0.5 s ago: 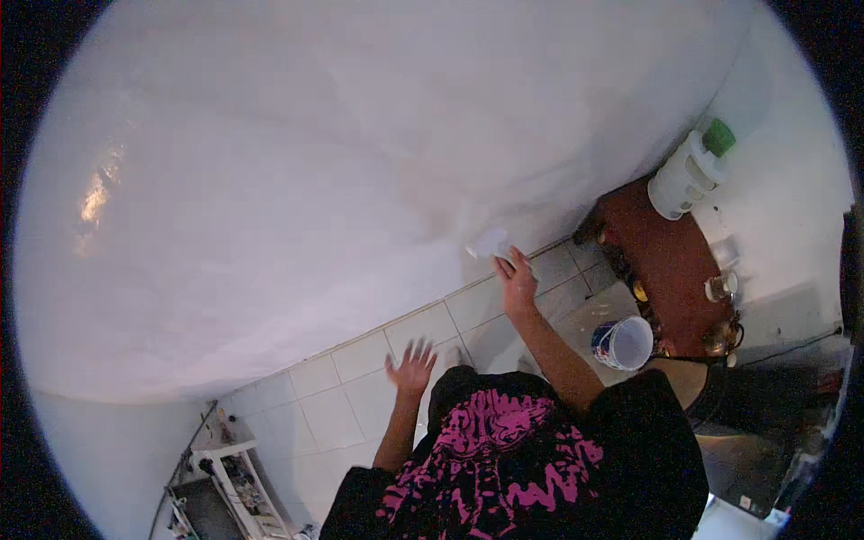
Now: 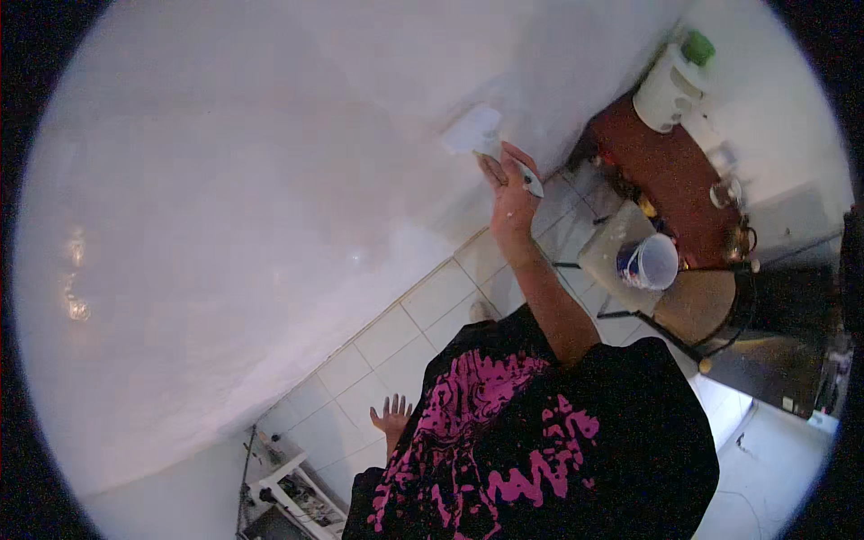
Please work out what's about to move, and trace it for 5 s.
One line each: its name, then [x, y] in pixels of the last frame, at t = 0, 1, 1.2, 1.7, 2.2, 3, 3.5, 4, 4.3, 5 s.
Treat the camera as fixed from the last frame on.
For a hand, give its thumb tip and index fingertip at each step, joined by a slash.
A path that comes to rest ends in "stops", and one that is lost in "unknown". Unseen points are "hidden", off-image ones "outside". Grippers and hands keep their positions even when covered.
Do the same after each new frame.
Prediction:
wide paintbrush: [491, 148] [455, 119] [460, 179] [464, 163] [476, 98] [486, 133] [485, 90] [477, 164] [485, 82] [479, 168]
left hand: [368, 408]/[387, 396] [349, 375]/[370, 366] [348, 387]/[369, 378] [350, 390]/[369, 383] [351, 371]/[368, 366] [369, 381]/[383, 379] [381, 373]/[383, 369] [386, 380]/[388, 378] [396, 383]/[399, 382] [397, 381]/[398, 379]
right hand: [504, 162]/[506, 156] [472, 136]/[476, 128] [471, 188]/[474, 183] [469, 157]/[474, 155] [497, 117]/[499, 110] [494, 124]/[493, 119] [508, 111]/[510, 105] [488, 157]/[490, 155] [491, 76]/[488, 76] [490, 171]/[493, 170]

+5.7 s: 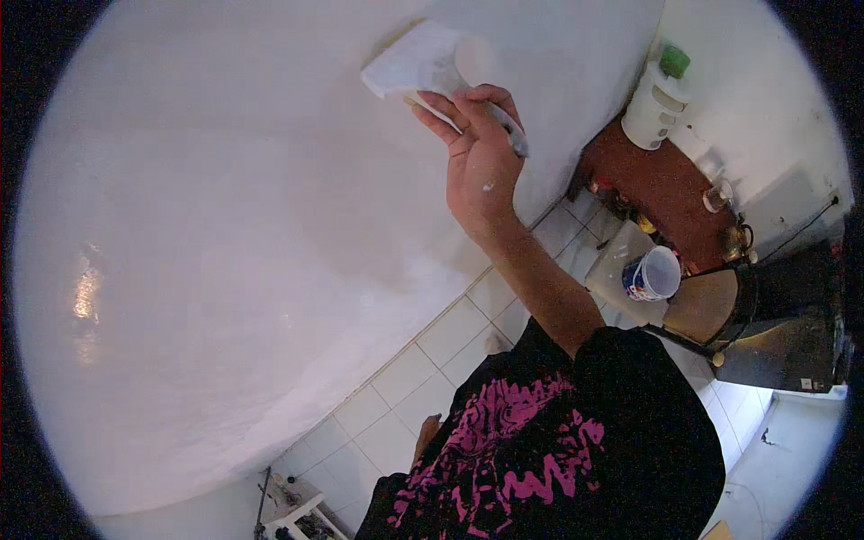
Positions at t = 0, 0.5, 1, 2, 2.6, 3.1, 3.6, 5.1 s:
wide paintbrush: [445, 84] [471, 208] [643, 249] [647, 278] [641, 280] [645, 280] [646, 280] [654, 280]
left hand: [440, 416]/[439, 414] [446, 411]/[445, 409] [485, 411]/[483, 413] [499, 454]/[491, 460] [513, 450]/[504, 457] [515, 454]/[507, 460] [523, 452]/[512, 459] [517, 444]/[512, 450]
right hand: [464, 109]/[470, 106] [486, 214]/[488, 211] [657, 254]/[651, 251] [647, 283]/[648, 274] [644, 288]/[638, 278] [648, 289]/[640, 282] [649, 288]/[644, 285] [654, 281]/[654, 276]

